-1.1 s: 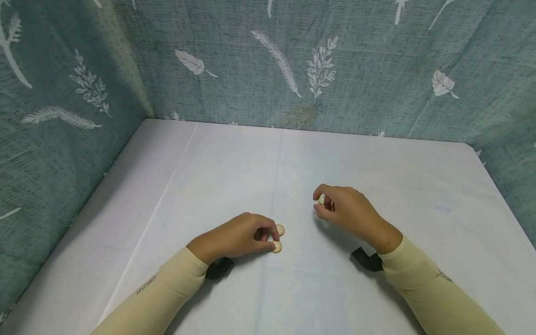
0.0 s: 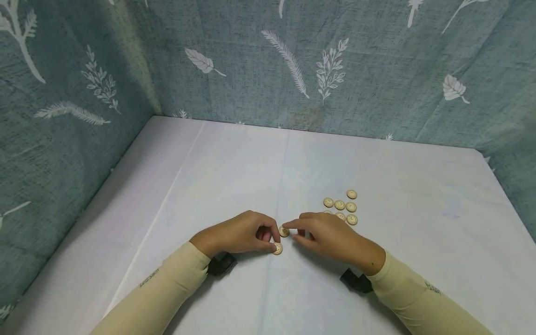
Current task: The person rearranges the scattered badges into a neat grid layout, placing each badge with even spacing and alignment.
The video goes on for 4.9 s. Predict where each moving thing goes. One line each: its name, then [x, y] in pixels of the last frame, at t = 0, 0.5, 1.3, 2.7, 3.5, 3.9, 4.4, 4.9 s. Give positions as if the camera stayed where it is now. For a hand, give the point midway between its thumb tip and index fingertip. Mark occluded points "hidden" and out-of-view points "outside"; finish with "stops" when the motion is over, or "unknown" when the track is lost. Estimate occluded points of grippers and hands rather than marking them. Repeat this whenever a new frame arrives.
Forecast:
round cream-gold badge: [284, 231] [284, 231] [288, 235] [296, 238] [304, 228] [310, 220] [314, 215] [321, 209]
right hand: [281, 232] [280, 235] [283, 239] [289, 239] [297, 228] [302, 220] [307, 214] [313, 210]

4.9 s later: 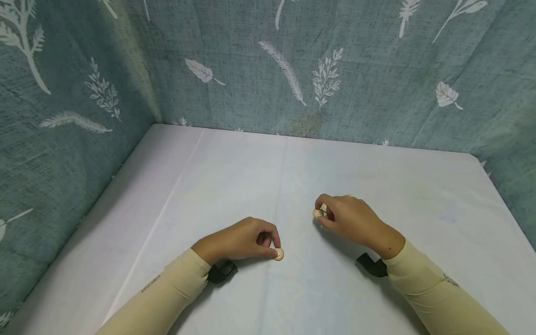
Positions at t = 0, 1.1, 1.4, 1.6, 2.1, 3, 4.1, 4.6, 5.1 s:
round cream-gold badge: [279, 254] [279, 255] [279, 254] [279, 254] [279, 255] [279, 254] [292, 232] [311, 200] [321, 194]
round cream-gold badge: [318, 213] [332, 196] [335, 197] stops
left hand: [270, 252] [271, 253] [272, 252] [271, 252] [272, 252] [272, 255] [286, 232] [305, 202] [317, 194]
right hand: [311, 215] [324, 198] [327, 198] stops

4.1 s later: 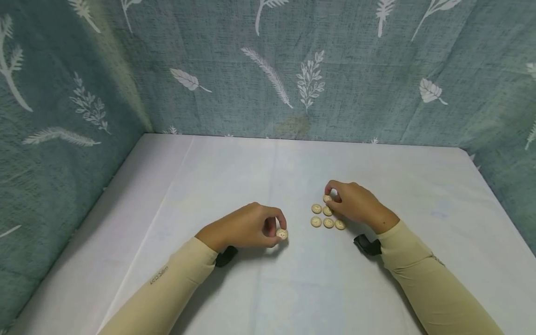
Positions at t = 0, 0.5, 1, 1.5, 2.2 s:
round cream-gold badge: [282, 234] [301, 202] [312, 195] [316, 197] [316, 199]
left hand: [275, 235] [293, 204] [306, 196] [310, 197] unknown

